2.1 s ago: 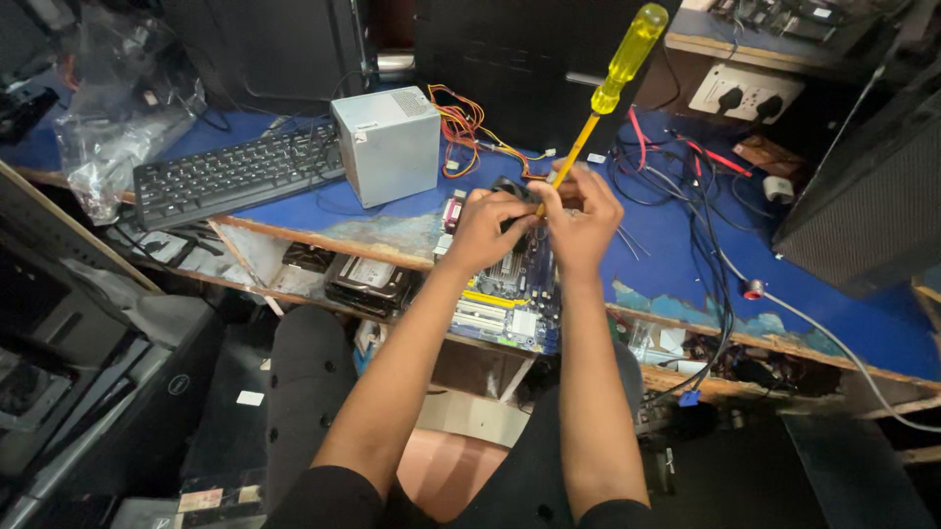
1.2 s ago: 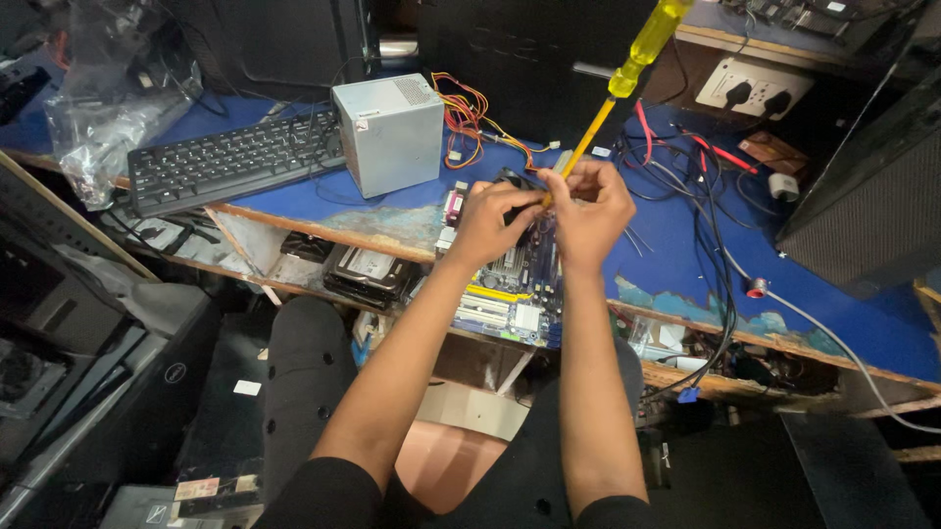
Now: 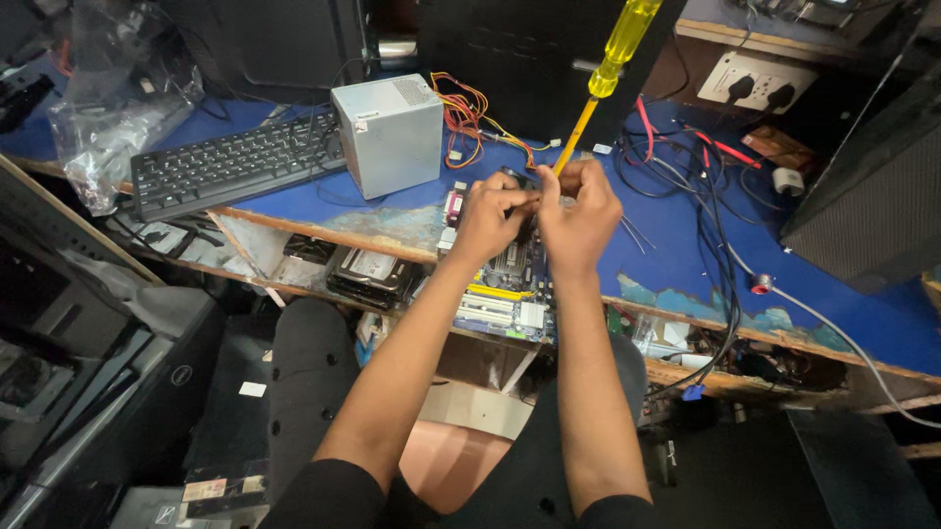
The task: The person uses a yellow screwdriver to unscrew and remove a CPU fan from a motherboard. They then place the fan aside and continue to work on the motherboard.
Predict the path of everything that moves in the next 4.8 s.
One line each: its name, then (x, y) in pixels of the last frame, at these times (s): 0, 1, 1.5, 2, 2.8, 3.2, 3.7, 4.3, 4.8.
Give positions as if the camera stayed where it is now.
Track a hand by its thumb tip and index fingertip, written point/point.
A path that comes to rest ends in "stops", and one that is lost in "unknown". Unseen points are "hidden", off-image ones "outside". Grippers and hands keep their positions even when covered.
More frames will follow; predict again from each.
right hand: (544, 169)/(561, 179) (544, 132)/(622, 104) (584, 91)/(616, 88) (598, 91)/(567, 78) (601, 89)/(575, 69) (541, 173)/(548, 160) (554, 175)/(551, 151) (553, 174)/(562, 155) (550, 174)/(553, 156)

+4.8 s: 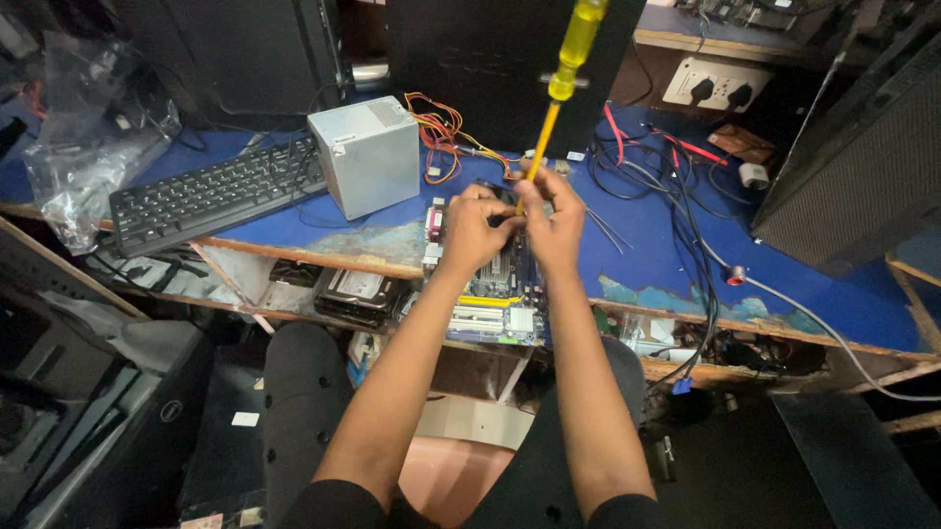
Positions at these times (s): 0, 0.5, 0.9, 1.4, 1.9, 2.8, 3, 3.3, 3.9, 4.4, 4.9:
yellow screwdriver: (556, 103) (553, 105) (577, 107) (572, 104) (551, 102) (539, 103) (538, 97) (538, 95) (543, 100) (541, 103) (535, 109)
right hand: (523, 184)/(525, 166) (521, 187)/(522, 166) (530, 185)/(528, 164) (533, 183)/(530, 164) (523, 184)/(519, 161) (508, 330)/(519, 321) (479, 326)/(493, 303) (476, 319)/(494, 300) (470, 320)/(486, 300) (461, 335)/(494, 311) (474, 346)/(505, 319)

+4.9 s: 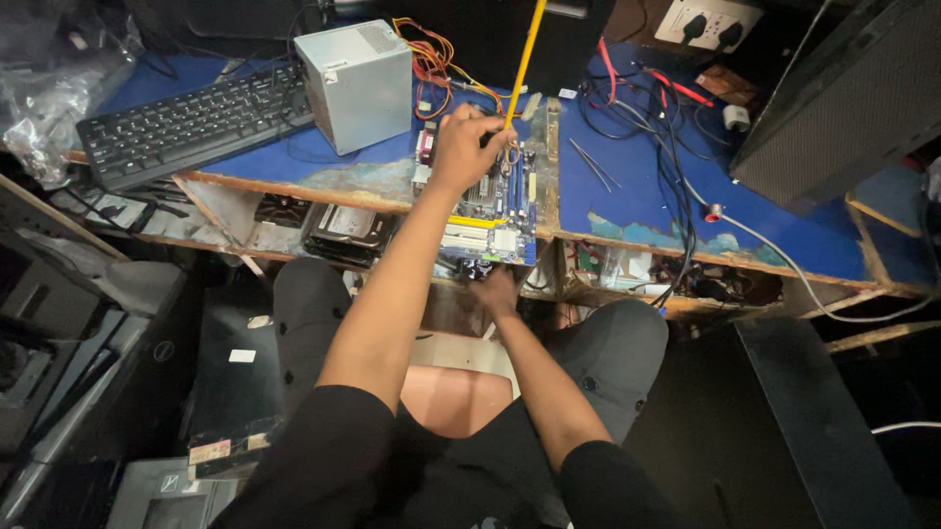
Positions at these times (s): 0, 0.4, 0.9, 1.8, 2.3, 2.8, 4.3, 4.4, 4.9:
yellow screwdriver: (534, 26) (534, 22) (537, 18) outside (578, 4) (555, 5) outside outside outside
right hand: (464, 281)/(494, 256) (455, 292)/(503, 270) (454, 292)/(503, 270) (497, 307)/(498, 284) (524, 114)/(532, 105) (512, 98)/(521, 95) (517, 111)/(520, 94) (518, 110)/(515, 94) (516, 110)/(524, 83)

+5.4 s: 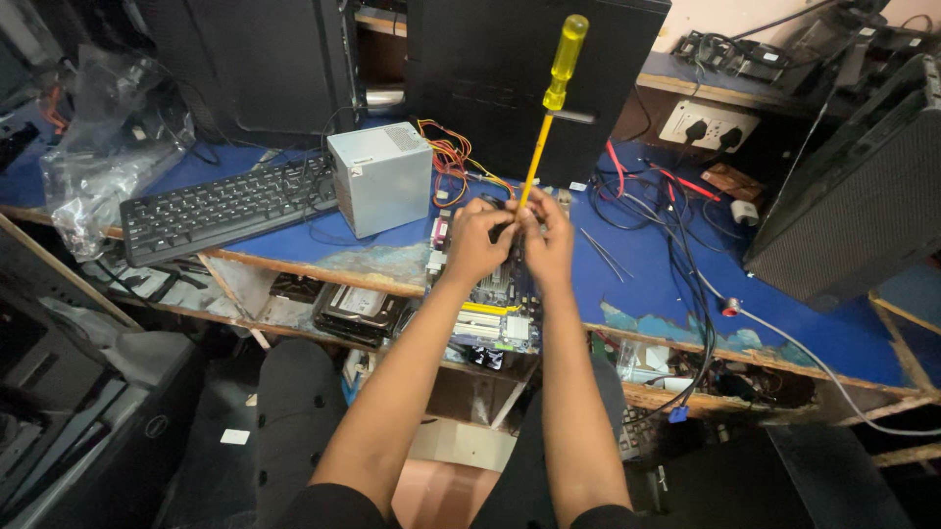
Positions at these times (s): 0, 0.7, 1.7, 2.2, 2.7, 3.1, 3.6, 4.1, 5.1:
yellow screwdriver: (548, 118) (561, 122) (551, 128) (552, 130) (560, 130) (564, 128) stops

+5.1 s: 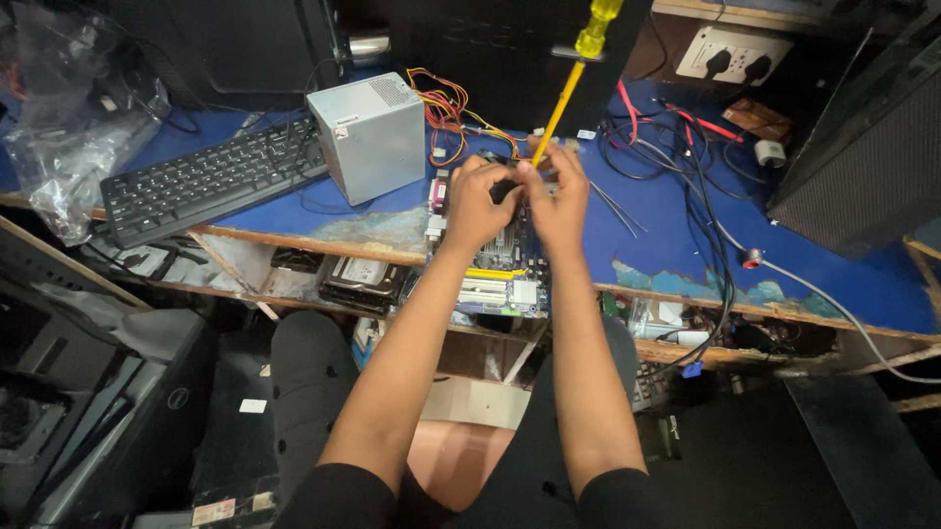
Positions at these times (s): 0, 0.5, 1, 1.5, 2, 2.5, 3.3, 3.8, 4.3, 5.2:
yellow screwdriver: (579, 66) (569, 67) (569, 64) (577, 64) (570, 67) (573, 66) (583, 69) (577, 69) (653, 70) (596, 208)
right hand: (525, 166)/(533, 144) (534, 163)/(537, 141) (537, 162)/(544, 139) (530, 166)/(540, 141) (528, 169)/(534, 148) (523, 167)/(530, 144) (532, 163)/(538, 137) (530, 161)/(535, 137) (623, 160)/(615, 158) (614, 241)/(619, 224)

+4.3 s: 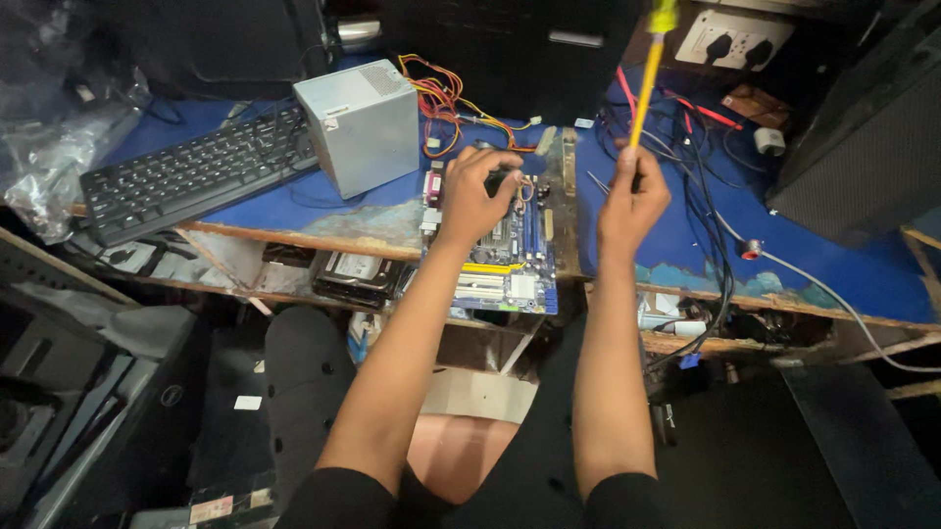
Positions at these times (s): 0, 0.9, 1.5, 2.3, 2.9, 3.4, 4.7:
yellow screwdriver: (654, 56) (595, 199) (579, 204) (597, 221) stops
left hand: (520, 175)/(519, 166) (518, 179)/(518, 174) (526, 185)/(520, 169) (515, 199)/(523, 151) (539, 231)/(529, 153) (536, 222)/(516, 151) (511, 179)/(475, 149)
right hand: (626, 151)/(616, 149) (616, 234)/(620, 216) (583, 219)/(590, 210) (552, 220)/(564, 232) (572, 207)/(577, 204) (549, 248)/(560, 182) (547, 240)/(546, 235)

